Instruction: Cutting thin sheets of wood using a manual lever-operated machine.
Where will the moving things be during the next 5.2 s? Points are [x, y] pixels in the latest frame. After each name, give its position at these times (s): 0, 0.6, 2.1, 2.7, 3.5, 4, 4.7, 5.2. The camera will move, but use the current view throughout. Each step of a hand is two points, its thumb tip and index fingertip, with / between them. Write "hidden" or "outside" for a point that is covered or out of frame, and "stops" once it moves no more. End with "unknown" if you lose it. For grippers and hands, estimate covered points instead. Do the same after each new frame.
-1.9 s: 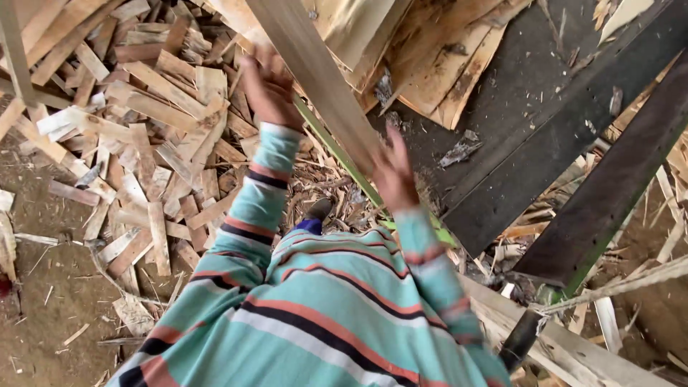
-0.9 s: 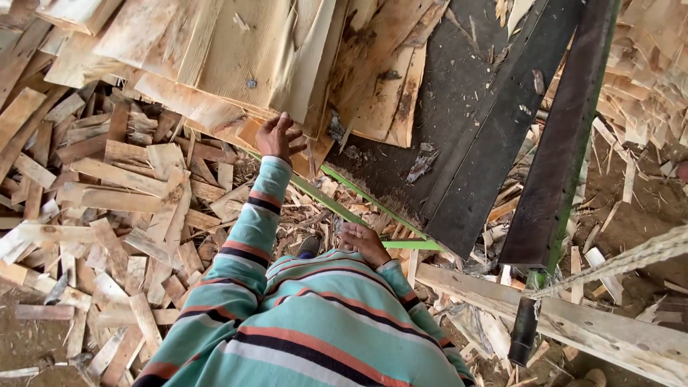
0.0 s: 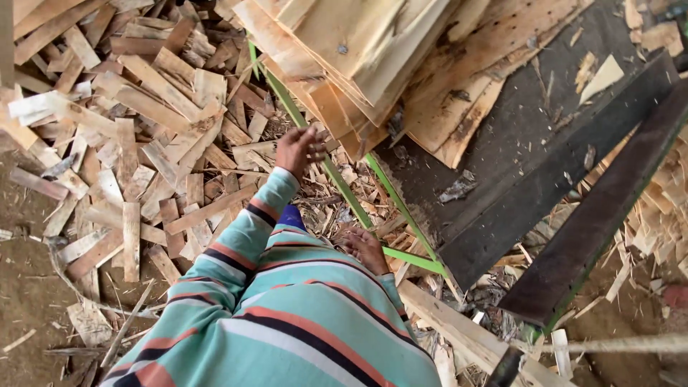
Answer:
stack of stained veneer sheets: hidden outside outside outside [325, 26] outside stops
left hand: [315, 132]/[319, 134] outside [323, 41]/[334, 54] [328, 46]/[337, 56] [239, 7]/[216, 12] outside [294, 38]/[294, 15] outside
right hand: [352, 235]/[348, 229] [300, 104]/[300, 93] [354, 1]/[353, 16] outside/[349, 11] [334, 38]/[378, 16] [301, 23]/[323, 8] outside [286, 7]/[306, 10]

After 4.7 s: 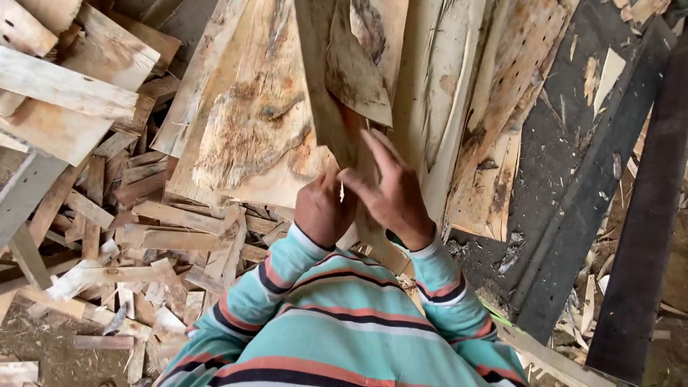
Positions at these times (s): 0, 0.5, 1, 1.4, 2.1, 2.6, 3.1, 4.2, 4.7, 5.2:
long wide veneer sheet: [320, 70] [328, 56] [314, 85] [342, 101] [329, 112] [339, 138] [377, 174] [678, 298] [508, 211] [500, 206]
small broken veneer piece: [357, 75] [373, 92] [369, 86] [438, 77] [437, 59] [363, 77] [402, 100] hidden hidden hidden
left hand: [354, 191]/[346, 171] [270, 89]/[305, 76] [300, 100]/[302, 94] [309, 115]/[306, 100] [293, 117]/[296, 106] [298, 127]/[310, 121] [342, 159]/[350, 149] outside [448, 227]/[457, 225] [443, 221]/[449, 220]
right hand: [344, 171]/[368, 130] [331, 166]/[345, 153] [379, 158]/[408, 133] [397, 174]/[404, 171] [443, 94]/[454, 82] [386, 165]/[404, 151] [428, 215]/[440, 205] [644, 367]/[650, 350] [507, 287]/[507, 276] [480, 307]/[486, 292]

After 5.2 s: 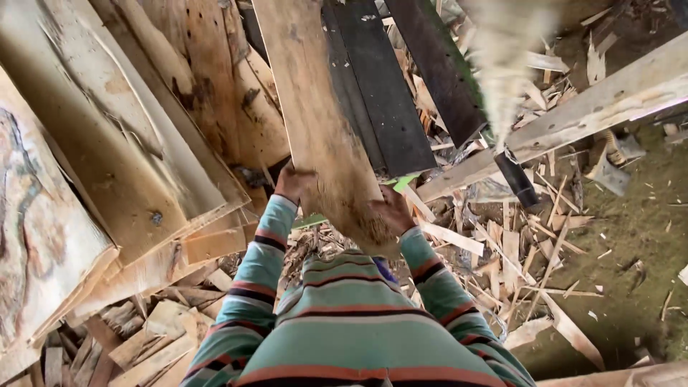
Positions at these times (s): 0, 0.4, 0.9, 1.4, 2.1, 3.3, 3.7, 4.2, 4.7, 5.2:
long wide veneer sheet: [314, 113] [332, 104] [338, 123] [338, 131] [345, 150] [350, 133] [357, 132] [372, 147] [382, 149] [371, 155]
green cutter lever with blade and black handle: [443, 75] [443, 75] [443, 75] [443, 75] [443, 75] [443, 75] [470, 72] [473, 60] [476, 70] [474, 72]
left hand: [300, 163]/[305, 158] [320, 171]/[318, 160] [329, 191]/[327, 180] [323, 192]/[332, 185] [332, 181]/[328, 168] [339, 190]/[341, 187] [345, 191]/[336, 185] [363, 201]/[361, 187] [363, 196]/[363, 187] [347, 175]/[343, 163]
right hand: [371, 198]/[372, 181] [386, 194]/[388, 178] [399, 208]/[399, 192] [400, 213]/[406, 191] [395, 211]/[400, 189] [449, 213]/[462, 193] [499, 193]/[495, 190] [518, 177]/[511, 180] [513, 182]/[511, 185] [506, 179]/[503, 180]

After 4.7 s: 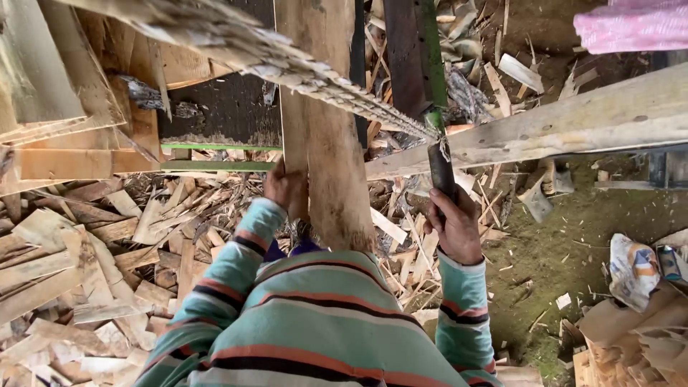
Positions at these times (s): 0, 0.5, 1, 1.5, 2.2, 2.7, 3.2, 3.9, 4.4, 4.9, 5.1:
long wide veneer sheet: [325, 129] [312, 133] [318, 163] [309, 146] [305, 121] [309, 121] [312, 120] [309, 123] [309, 124] [298, 108] [304, 98]
green cutter lever with blade and black handle: [416, 65] [417, 66] [423, 110] [426, 79] [425, 54] [426, 43] [390, 72] [417, 105] [418, 111] [402, 72] [402, 72]
left hand: [297, 176]/[299, 166] [281, 150]/[279, 136] [282, 144]/[285, 136] [288, 169]/[286, 159] [292, 156]/[287, 147] [293, 165]/[290, 160] [283, 165]/[284, 156] [290, 117]/[286, 109] [279, 109]/[281, 103] [262, 91]/[271, 87] [276, 77]/[283, 73]
right hand: [434, 194]/[433, 196] [430, 189]/[427, 190] [430, 185]/[433, 185] [438, 179]/[440, 172] [440, 164]/[446, 157] [441, 166]/[443, 157] [383, 182]/[394, 169] [411, 179]/[420, 176] [409, 179]/[418, 175] [343, 223]/[345, 210] [342, 223]/[344, 208]

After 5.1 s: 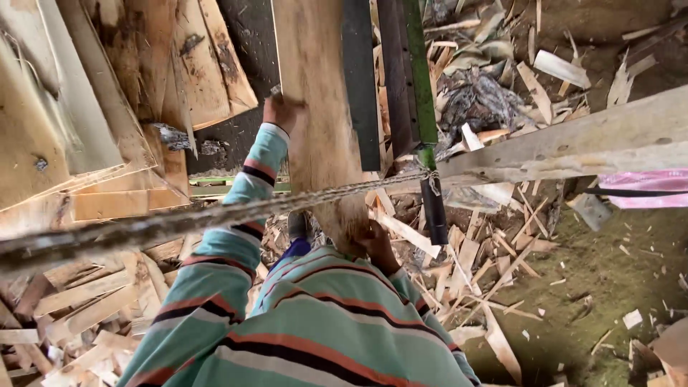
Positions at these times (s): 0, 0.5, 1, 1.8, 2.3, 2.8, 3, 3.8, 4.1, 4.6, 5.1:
long wide veneer sheet: [317, 113] [202, 62] [210, 84] [225, 84] [231, 83] [220, 81] [225, 76] [212, 94] [206, 86] [276, 106] [300, 120]
green cutter lever with blade and black handle: [409, 81] [409, 81] [405, 104] [400, 103] [393, 114] [403, 110] [399, 113] [376, 116] [410, 87] [394, 70] [408, 90]
left hand: [290, 94]/[297, 90] [228, 80]/[223, 78] [238, 92]/[236, 91] [250, 91]/[246, 100] [253, 90]/[250, 100] [243, 84]/[245, 89] [246, 81]/[247, 90] [239, 85]/[239, 84] [247, 120]/[249, 111] [257, 142]/[255, 136] [292, 194]/[292, 189]
right hand: [358, 236]/[361, 221] [410, 197]/[414, 185] [415, 203]/[425, 193] [411, 199]/[425, 190] [393, 200]/[401, 191] [407, 189]/[424, 186] [399, 193]/[414, 184] [379, 208]/[387, 195] [414, 184]/[426, 188] [397, 191]/[409, 192] [411, 194]/[418, 193]

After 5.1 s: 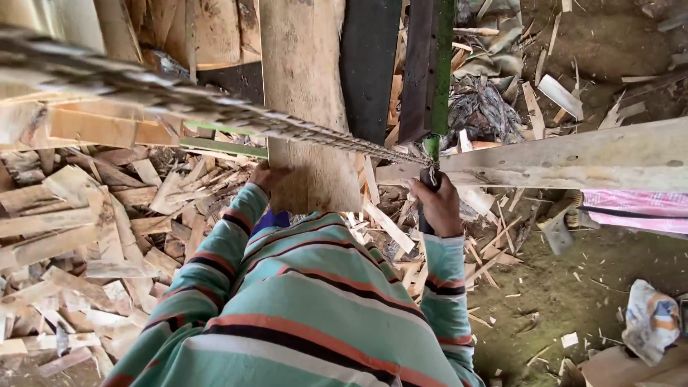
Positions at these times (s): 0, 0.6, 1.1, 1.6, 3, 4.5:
long wide veneer sheet: [306, 91] [310, 117] [299, 121] [297, 126] [284, 114] hidden
green cutter lever with blade and black handle: [428, 75] [431, 91] [427, 90] [422, 27] stops
left hand: [286, 166]/[286, 162] [273, 130]/[278, 126] [273, 140]/[273, 128] [267, 152]/[267, 145] [275, 168]/[270, 152] [51, 230]/[69, 211]
right hand: [413, 181]/[419, 181] [415, 177]/[420, 176] [410, 181]/[429, 169] [345, 199]/[352, 181] [329, 222]/[330, 208] [198, 271]/[198, 261]

